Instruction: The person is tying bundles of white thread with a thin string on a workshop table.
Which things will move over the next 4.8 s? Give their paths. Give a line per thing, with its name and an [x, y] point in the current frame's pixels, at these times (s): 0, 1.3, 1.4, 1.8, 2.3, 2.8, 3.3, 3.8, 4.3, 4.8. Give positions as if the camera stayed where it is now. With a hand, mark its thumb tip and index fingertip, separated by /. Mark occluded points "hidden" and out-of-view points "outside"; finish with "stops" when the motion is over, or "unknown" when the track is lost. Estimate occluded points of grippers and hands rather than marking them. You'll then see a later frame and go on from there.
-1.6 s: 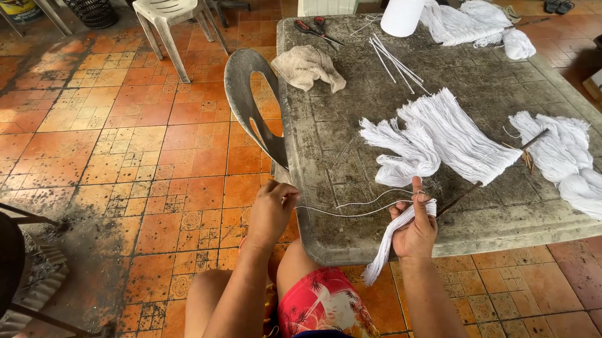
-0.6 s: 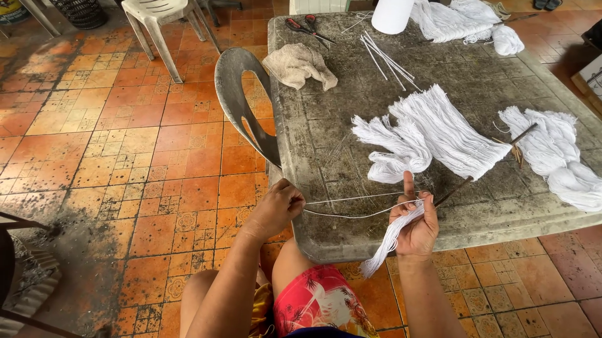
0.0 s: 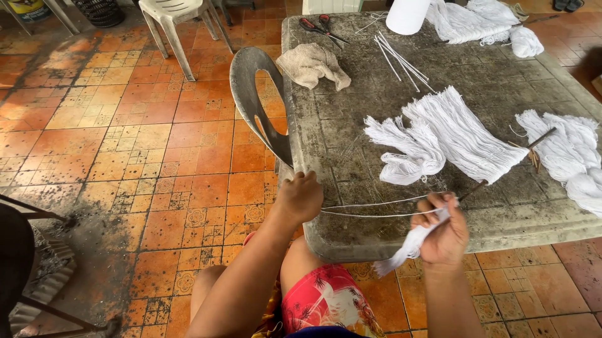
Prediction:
small bundle of white thread: [417, 237] [379, 249] [363, 274] [398, 230] [403, 234] [376, 248] [466, 245] [429, 191] [427, 195] [369, 219]
thin white string: [376, 214] [365, 233] [382, 256] [365, 219] [368, 224] [360, 229] [434, 229] hidden hidden hidden
thin white string: hidden hidden hidden hidden hidden hidden hidden hidden [293, 193] [339, 224]
left hand: [313, 198]/[312, 202] [371, 237]/[375, 235] [378, 258]/[382, 255] [356, 223]/[359, 216] [364, 227]/[362, 228] [364, 224]/[365, 225] [379, 240]/[378, 242] [391, 172]/[388, 170] [215, 151]/[216, 162] [336, 223]/[334, 221]
right hand: [455, 203]/[450, 201] [379, 229]/[376, 225] [369, 239]/[351, 235] [370, 230]/[369, 224] [372, 229]/[372, 224] [372, 259]/[360, 269] [572, 192]/[576, 159] [415, 181]/[426, 162] [406, 184]/[413, 167] [339, 227]/[339, 226]

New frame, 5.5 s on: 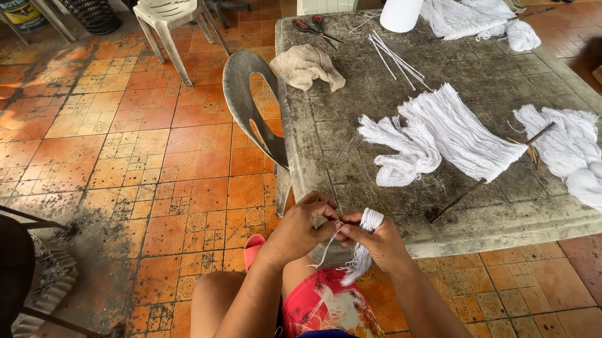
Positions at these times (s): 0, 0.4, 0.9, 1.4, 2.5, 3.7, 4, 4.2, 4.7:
small bundle of white thread: [368, 227] [379, 237] [398, 227] [397, 226] [396, 227] [418, 228] [390, 231] [351, 247] [367, 248]
thin white string: [332, 238] [361, 227] [360, 194] [358, 195] [365, 198] [348, 208] [324, 237] [317, 250] [329, 250]
left hand: [337, 225]/[336, 220] [349, 246]/[348, 245] [302, 192]/[299, 191] [304, 204]/[305, 203] [307, 207]/[304, 206] [262, 221]/[260, 220] [258, 217]/[260, 215] [314, 235]/[332, 225] [329, 250]/[328, 251]
right hand: [341, 229]/[339, 220] [379, 202]/[375, 207] [431, 195]/[419, 199] [430, 198]/[419, 199] [425, 198]/[415, 198] [425, 202]/[423, 203] [356, 232]/[361, 212] [321, 250]/[320, 250] [337, 251]/[334, 247]

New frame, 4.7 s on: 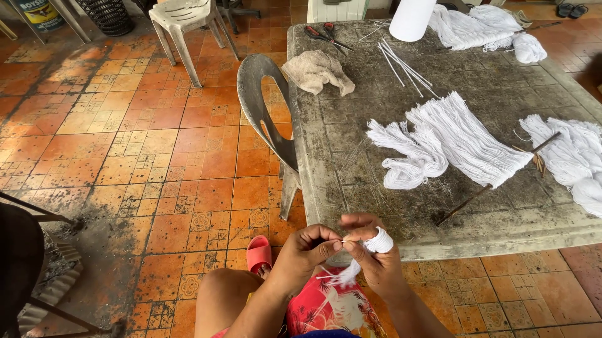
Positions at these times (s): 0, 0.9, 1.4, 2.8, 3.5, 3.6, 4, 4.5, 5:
small bundle of white thread: [378, 242] [380, 238] [385, 239] [426, 194] [427, 197] [428, 198] [439, 200] stops
thin white string: [340, 244] [348, 239] [354, 240] hidden hidden hidden hidden hidden hidden
left hand: [340, 244]/[339, 244] [347, 246]/[346, 243] [345, 243]/[344, 244] [371, 174]/[369, 174] [391, 172]/[394, 166] [391, 173]/[396, 168] [391, 180]/[396, 181] [405, 188]/[404, 186] [402, 174]/[400, 185]
right hand: [348, 244]/[345, 241] [353, 237]/[351, 236] [370, 237]/[364, 238] [403, 201]/[431, 163] [405, 200]/[430, 168] [407, 199]/[429, 169] [418, 196]/[436, 174] [410, 195]/[430, 174] [406, 195]/[428, 175]

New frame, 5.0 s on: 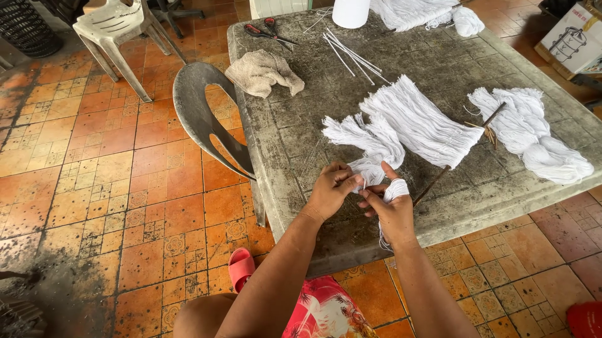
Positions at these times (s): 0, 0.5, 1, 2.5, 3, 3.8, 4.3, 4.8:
small bundle of white thread: [396, 191] [397, 191] [391, 188] [411, 230] [387, 233] [416, 233] [411, 233] [425, 237]
thin white string: [363, 185] [361, 186] [356, 176] [370, 219] [347, 235] [369, 213] [362, 213] [374, 202]
left hand: [357, 172]/[358, 182] [360, 181]/[359, 182] [349, 180]/[349, 181] [247, 190]/[239, 178] [335, 256]/[331, 218] [284, 201]/[282, 197] [313, 204]/[308, 205] [302, 206]/[301, 204]
right hand: [365, 193]/[384, 168] [366, 190]/[385, 166] [373, 189]/[382, 165] [419, 200]/[409, 199] [363, 243]/[361, 244] [436, 190]/[427, 199] [430, 191]/[420, 198] [458, 198]/[450, 198]

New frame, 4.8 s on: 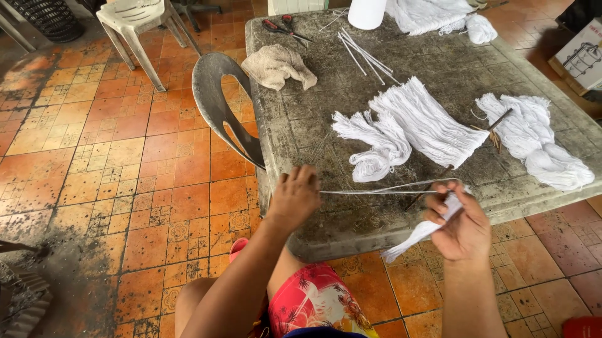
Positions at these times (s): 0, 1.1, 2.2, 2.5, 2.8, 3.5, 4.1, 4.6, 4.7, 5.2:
small bundle of white thread: [428, 226] [382, 223] [380, 231] [363, 239] [395, 234] [431, 174] [383, 176] [374, 221] [390, 218] [409, 214]
thin white string: [381, 191] [340, 225] [341, 224] [354, 226] [372, 239] hidden hidden hidden hidden hidden
thin white string: hidden hidden hidden hidden hidden hidden [229, 199] [335, 183] [340, 179] [351, 209]
left hand: [311, 192]/[310, 190] [336, 229]/[338, 229] [339, 230]/[341, 231] [343, 230]/[345, 228] [367, 225]/[369, 226] [370, 168]/[363, 167] [227, 163]/[235, 164] [309, 187]/[311, 186] [293, 181]/[294, 178] [284, 228]/[284, 225]
right hand: [462, 190]/[454, 190] [358, 225]/[353, 207] [347, 229]/[348, 227] [374, 219]/[365, 216] [367, 258]/[377, 255] [400, 173]/[426, 139] [352, 185]/[357, 159] [376, 181]/[373, 181] [395, 178]/[394, 181] [421, 176]/[416, 181]

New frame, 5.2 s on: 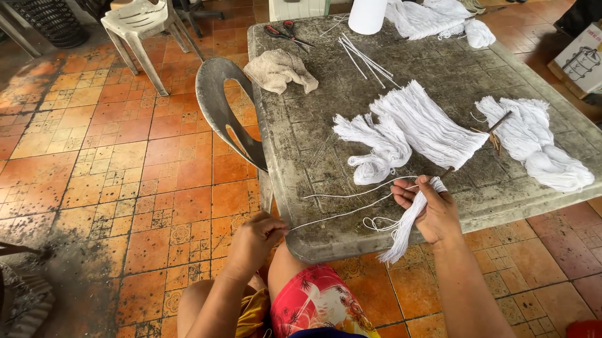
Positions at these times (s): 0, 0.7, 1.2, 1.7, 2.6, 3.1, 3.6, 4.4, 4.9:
small bundle of white thread: [410, 216] [411, 213] [393, 207] [369, 216] [365, 223] [353, 242] [431, 232] [370, 191] [352, 209]
thin white string: [353, 210] [357, 198] [321, 223] [334, 222] [326, 222] [343, 228] hidden hidden hidden
thin white string: hidden hidden hidden hidden hidden hidden hidden [270, 175] [324, 201]
left hand: [286, 230]/[286, 226] [304, 198]/[300, 195] [278, 193]/[275, 193] [330, 224]/[331, 223] [322, 227]/[325, 228] [336, 228]/[337, 228] [359, 176]/[358, 175] [284, 173]/[285, 172] [320, 207]/[318, 207]
right hand: [422, 178]/[416, 183] [416, 181]/[410, 195] [359, 210]/[363, 208] [346, 220]/[340, 213] [332, 223]/[336, 217] [363, 217]/[350, 222] [461, 190]/[471, 156] [343, 194]/[341, 180] [331, 203]/[332, 206]

